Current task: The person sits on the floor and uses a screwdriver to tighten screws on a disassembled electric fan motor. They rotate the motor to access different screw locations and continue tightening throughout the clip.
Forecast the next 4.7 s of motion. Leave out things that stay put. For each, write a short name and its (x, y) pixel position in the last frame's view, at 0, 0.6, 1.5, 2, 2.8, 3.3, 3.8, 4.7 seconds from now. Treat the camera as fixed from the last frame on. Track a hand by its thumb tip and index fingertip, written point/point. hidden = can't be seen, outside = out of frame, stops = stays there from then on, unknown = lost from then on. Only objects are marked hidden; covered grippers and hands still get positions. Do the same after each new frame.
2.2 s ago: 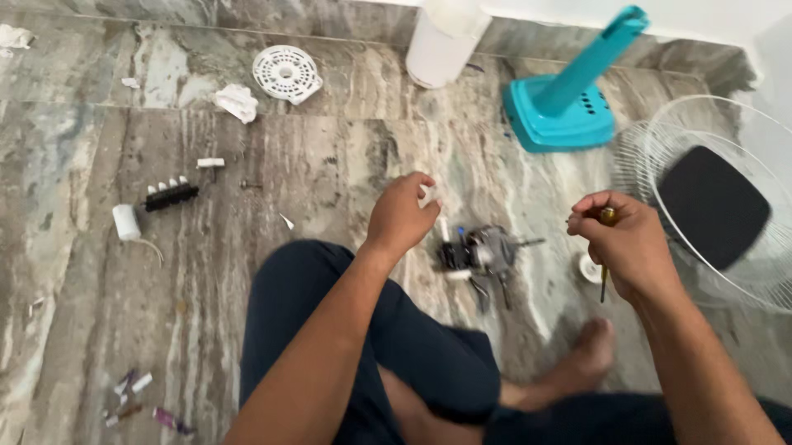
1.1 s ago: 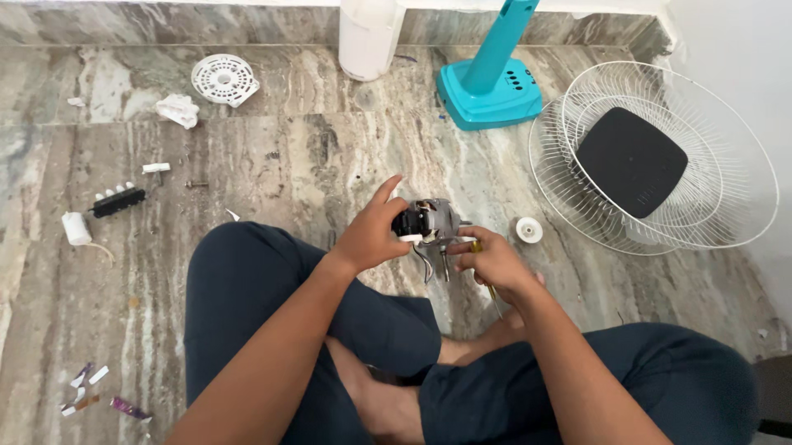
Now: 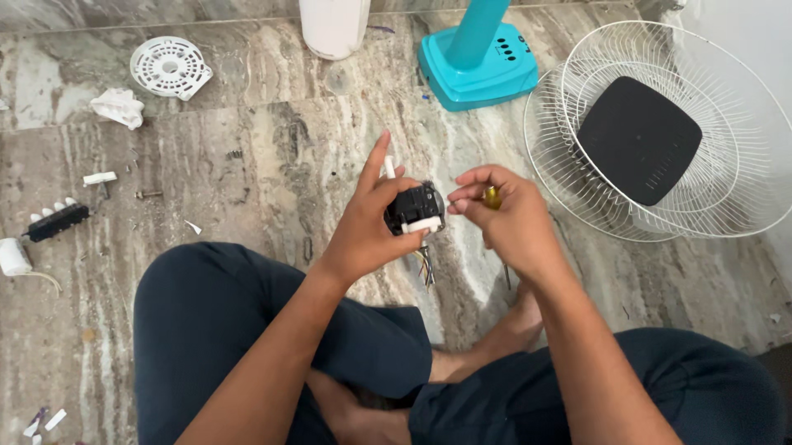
yellow-handled screwdriver: (494, 203) (462, 208) (458, 193) (457, 196) (445, 192) (449, 199) (456, 197) (457, 198)
right hand: (462, 205)/(460, 186) (436, 217)/(443, 196) (459, 189)/(472, 176) (453, 193)/(467, 181) (454, 195)/(446, 167) (450, 200)/(460, 185) (457, 199)/(475, 188) (467, 206)/(477, 189)

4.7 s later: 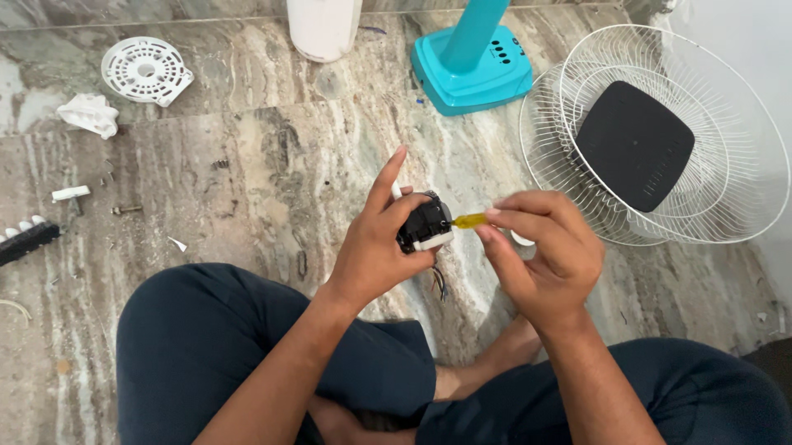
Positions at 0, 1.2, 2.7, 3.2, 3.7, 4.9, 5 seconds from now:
yellow-handled screwdriver: (471, 220) (470, 216) (478, 210) (473, 208) (474, 204) (477, 208) (476, 211)
left hand: (431, 249)/(429, 201) (434, 249)/(430, 194) (436, 243)/(427, 181) (441, 247)/(428, 187) (440, 246)/(431, 190) stops
right hand: (482, 227)/(494, 211) (482, 222)/(490, 203) (494, 217)/(495, 186) (478, 218)/(489, 193) (488, 211)/(493, 187) (489, 215)/(487, 182) (477, 211)/(483, 180)

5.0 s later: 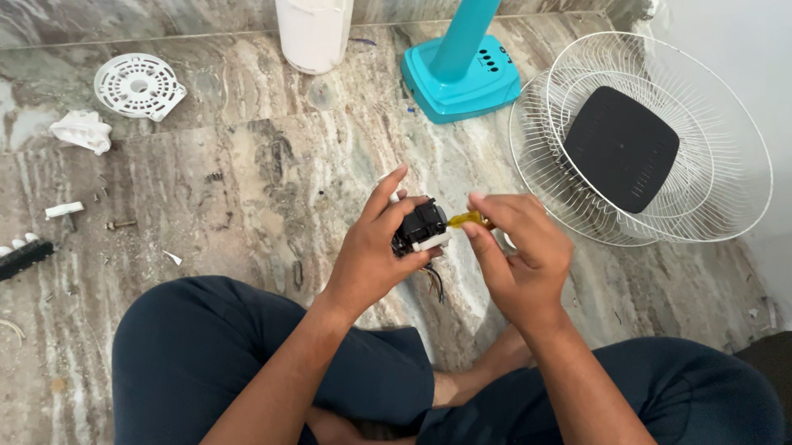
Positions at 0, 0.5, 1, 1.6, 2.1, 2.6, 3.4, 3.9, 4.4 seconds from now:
right hand: (468, 220)/(472, 190) (467, 223)/(480, 200) (473, 219)/(476, 198) (458, 221)/(470, 204) (474, 222)/(483, 196) (468, 217)/(469, 199) (457, 224)/(473, 200) (471, 222)/(469, 206) (460, 216)/(466, 202)

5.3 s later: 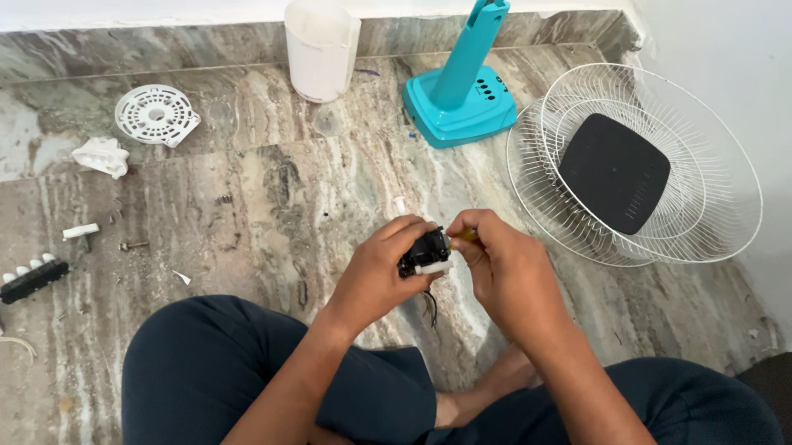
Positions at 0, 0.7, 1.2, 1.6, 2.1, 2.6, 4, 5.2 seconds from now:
electric fan motor: (426, 252) (413, 239) (414, 232) (413, 232) (407, 235) (405, 242) stops
yellow-handled screwdriver: (465, 236) (490, 246) (474, 252) (457, 265) (463, 254) (383, 199) (260, 154) (550, 249)
left hand: (438, 273)/(434, 225) (422, 257)/(408, 215) (409, 255)/(391, 217) (404, 258)/(387, 220) (392, 265)/(379, 228) (349, 213)/(326, 190) (144, 139)/(146, 140) (330, 271)/(315, 304)
right hand: (456, 242)/(461, 227) (479, 243)/(483, 225) (459, 252)/(457, 235) (440, 267)/(442, 243) (440, 256)/(447, 234) (361, 200)/(365, 197) (251, 166)/(254, 161) (518, 253)/(521, 240)

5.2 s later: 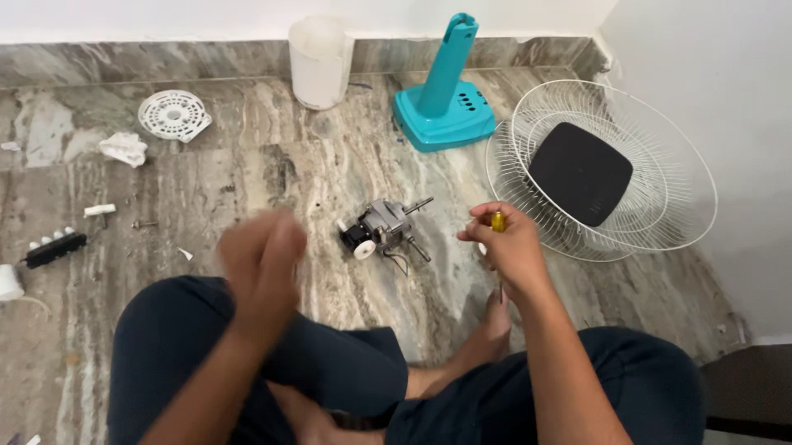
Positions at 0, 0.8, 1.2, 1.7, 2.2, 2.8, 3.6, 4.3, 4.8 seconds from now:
electric fan motor: (380, 227) (380, 227) (380, 227) (390, 222) (414, 224) (410, 228) (410, 237) (401, 236) (395, 229)
yellow-handled screwdriver: (497, 226) (479, 230) (461, 226) (447, 232) (455, 231) (452, 230) (459, 227) (451, 214) (444, 208)
left hand: (298, 220)/(287, 251) (460, 305)/(487, 295) (367, 240)/(346, 201) (375, 246)/(357, 228) (425, 229)/(406, 202) (422, 242)/(400, 210) (403, 269)/(400, 196) (402, 265)/(343, 175) (395, 256)/(368, 170)
right hand: (471, 230)/(474, 219) (453, 235)/(457, 217) (438, 233)/(436, 219) (423, 240)/(422, 226) (431, 230)/(431, 223) (428, 223)/(427, 221) (439, 218)/(438, 215) (431, 203)/(430, 201) (421, 199)/(421, 198)

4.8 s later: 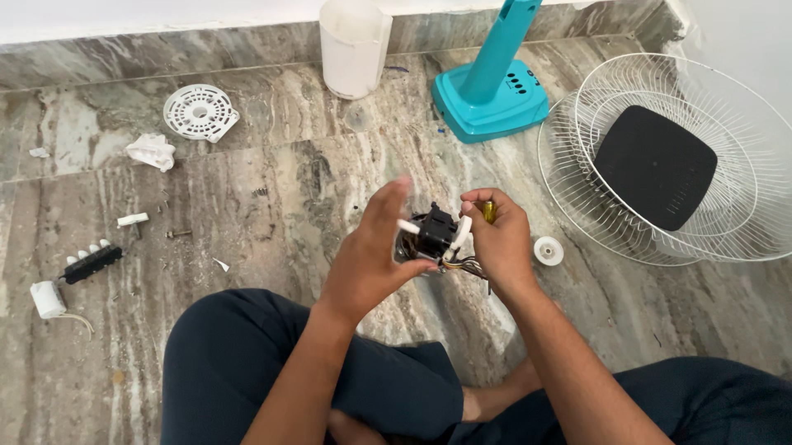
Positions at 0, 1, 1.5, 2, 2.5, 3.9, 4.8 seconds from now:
yellow-handled screwdriver: (489, 214) (479, 244) (461, 251) (459, 248) (458, 247) (470, 243) (465, 245)
left hand: (436, 275)/(405, 177) (434, 265)/(423, 205) (434, 262)/(423, 205) (432, 261)/(422, 205) (431, 256)/(422, 203) (435, 264)/(429, 206) (434, 263)/(427, 204)
right hand: (463, 203)/(462, 201) (445, 251)/(453, 240) (431, 251)/(446, 235) (438, 249)/(455, 223) (435, 248)/(451, 218) (446, 248)/(464, 215) (451, 249)/(466, 216)

